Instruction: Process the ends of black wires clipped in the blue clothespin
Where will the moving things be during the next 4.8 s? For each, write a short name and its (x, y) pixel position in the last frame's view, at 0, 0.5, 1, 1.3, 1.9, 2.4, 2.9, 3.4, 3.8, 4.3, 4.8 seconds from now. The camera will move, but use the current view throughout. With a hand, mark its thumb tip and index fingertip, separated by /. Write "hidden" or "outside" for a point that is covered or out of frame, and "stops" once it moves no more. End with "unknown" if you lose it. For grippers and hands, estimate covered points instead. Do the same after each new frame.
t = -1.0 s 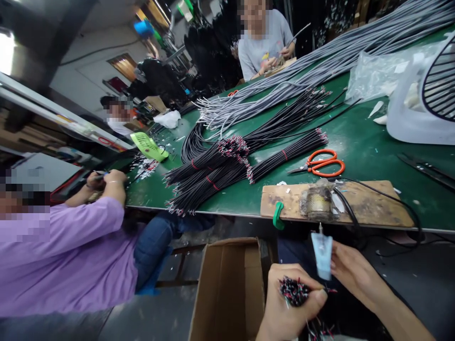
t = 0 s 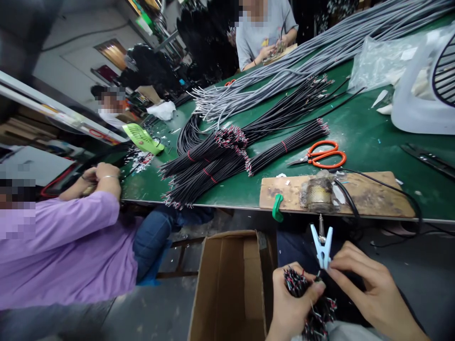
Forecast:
bundle of black wires: (299, 284) (303, 289) (301, 282) (293, 288) (292, 277) (301, 281) (294, 283) (297, 283) (293, 281) (294, 288) (291, 271)
left hand: (320, 283)/(308, 283) (329, 284)/(311, 298) (324, 281)/(318, 280) (329, 290)/(325, 290) (324, 277)/(325, 277) (328, 285)/(315, 279) (317, 284)/(308, 284) (319, 285)/(307, 280) (316, 283)/(307, 279) (334, 298)/(328, 293) (325, 274)/(322, 277)
right hand: (329, 271)/(329, 279) (330, 277)/(332, 290) (324, 270)/(331, 284) (329, 249)/(322, 262) (335, 228)/(312, 242) (318, 283)/(316, 285) (325, 272)/(325, 281) (325, 273)/(326, 286) (326, 276)/(321, 275) (329, 241)/(315, 253) (329, 228)/(312, 246)

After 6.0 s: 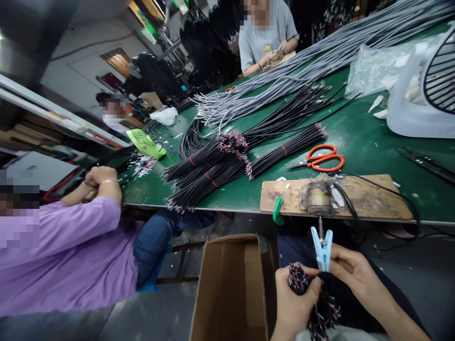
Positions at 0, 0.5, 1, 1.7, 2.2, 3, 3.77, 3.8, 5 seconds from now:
left hand: (318, 281)/(310, 276) (315, 274)/(310, 278) (317, 278)/(311, 279) (315, 276)/(314, 283) (315, 274)/(318, 283) (327, 289)/(323, 288) (323, 276)/(320, 277) (323, 277)/(319, 277) (314, 282)/(306, 282)
right hand: (321, 261)/(319, 271) (321, 270)/(324, 280) (321, 272)/(324, 280) (325, 266)/(324, 275) (327, 271)/(322, 273) (333, 277)/(329, 287) (333, 226)/(314, 239) (336, 226)/(315, 238) (323, 276)/(322, 283)

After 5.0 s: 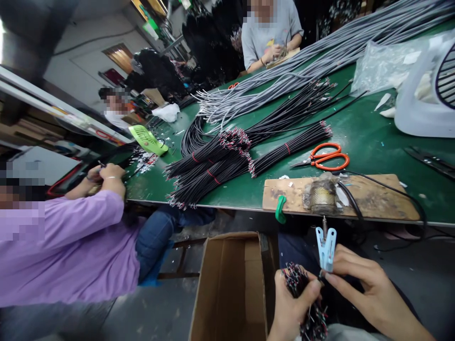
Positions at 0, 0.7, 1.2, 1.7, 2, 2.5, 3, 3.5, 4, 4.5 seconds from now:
left hand: (316, 282)/(308, 282) (332, 294)/(323, 290) (329, 281)/(325, 280) (329, 287)/(308, 275) (326, 283)/(311, 277) (324, 283)/(311, 284) (322, 278)/(316, 283) (320, 280)/(312, 279) (331, 291)/(322, 286) (325, 277)/(326, 280)
right hand: (326, 276)/(325, 283) (334, 235)/(322, 250) (337, 227)/(318, 245) (318, 286)/(320, 287) (326, 268)/(328, 285) (333, 274)/(331, 282) (331, 273)/(328, 281) (322, 271)/(324, 280) (334, 253)/(329, 262) (329, 234)/(318, 246)

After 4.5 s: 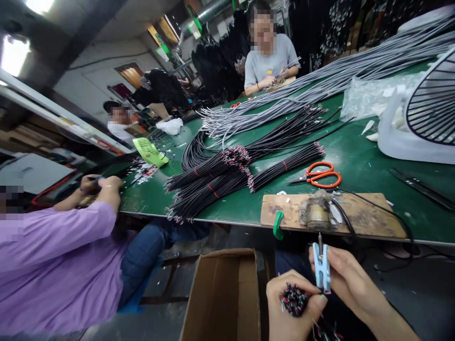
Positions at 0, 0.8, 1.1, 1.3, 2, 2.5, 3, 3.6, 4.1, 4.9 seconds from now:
bundle of black wires: (294, 300) (301, 303) (307, 301) (298, 298) (299, 302) (294, 307) (295, 298) (296, 297) (308, 303) (298, 305)
left hand: (322, 296)/(322, 299) (330, 310)/(315, 307) (331, 314)/(307, 293) (322, 300)/(314, 304) (327, 307)/(318, 312) (332, 318)/(322, 311) (333, 304)/(324, 301) (335, 308)/(325, 299) (346, 321)/(321, 315) (320, 303)/(314, 305)
right hand: (325, 251)/(314, 262) (320, 285)/(318, 293) (320, 296)/(325, 309) (327, 289)/(325, 297) (320, 293)/(327, 309) (327, 273)/(323, 287) (323, 251)/(312, 261) (336, 245)/(317, 261) (316, 296)/(319, 302) (328, 295)/(327, 303)

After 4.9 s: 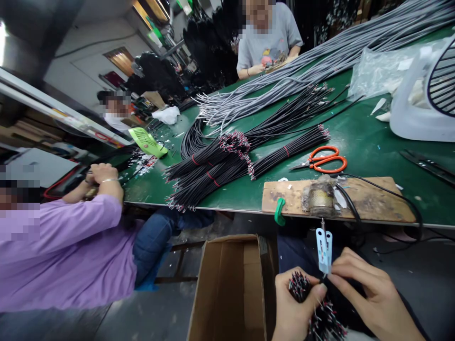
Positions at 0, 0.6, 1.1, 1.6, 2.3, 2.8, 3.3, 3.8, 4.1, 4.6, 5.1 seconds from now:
bundle of black wires: (299, 286) (297, 287) (299, 287) (297, 288) (295, 278) (309, 282) (300, 284) (298, 283) (298, 283) (296, 279) (300, 288)
left hand: (322, 285)/(316, 286) (320, 282)/(317, 287) (321, 282)/(316, 288) (323, 289)/(320, 292) (326, 278)/(326, 279) (331, 290)/(315, 281) (319, 282)/(308, 277) (317, 281)/(311, 281) (325, 286)/(318, 285) (330, 281)/(326, 280) (328, 287)/(321, 288)
right hand: (330, 277)/(329, 285) (334, 278)/(331, 277) (329, 281)/(325, 273) (325, 267)/(324, 280) (331, 234)/(312, 243) (320, 280)/(325, 286) (326, 269)/(324, 278) (323, 272)/(325, 284) (326, 266)/(325, 276) (325, 236)/(314, 249) (330, 260)/(328, 266)

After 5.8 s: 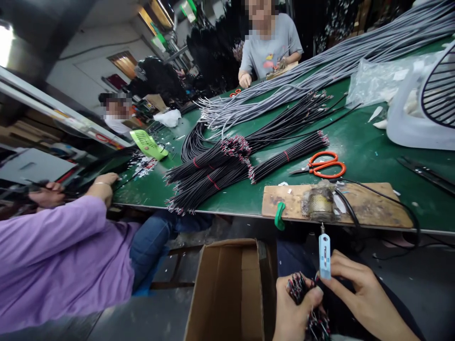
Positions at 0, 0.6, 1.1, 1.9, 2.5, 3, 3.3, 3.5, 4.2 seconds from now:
left hand: (315, 289)/(303, 284) (318, 289)/(302, 287) (318, 287)/(303, 286) (315, 287)/(310, 293) (329, 301)/(323, 303) (328, 287)/(326, 287) (329, 288)/(326, 293) (324, 288)/(316, 293) (315, 287)/(301, 286)
right hand: (320, 277)/(318, 286) (326, 281)/(320, 282) (323, 279)/(324, 289) (323, 281)/(324, 295) (328, 285)/(327, 296) (326, 238)/(313, 252) (338, 240)/(317, 252) (327, 261)/(322, 265) (318, 276)/(317, 285)

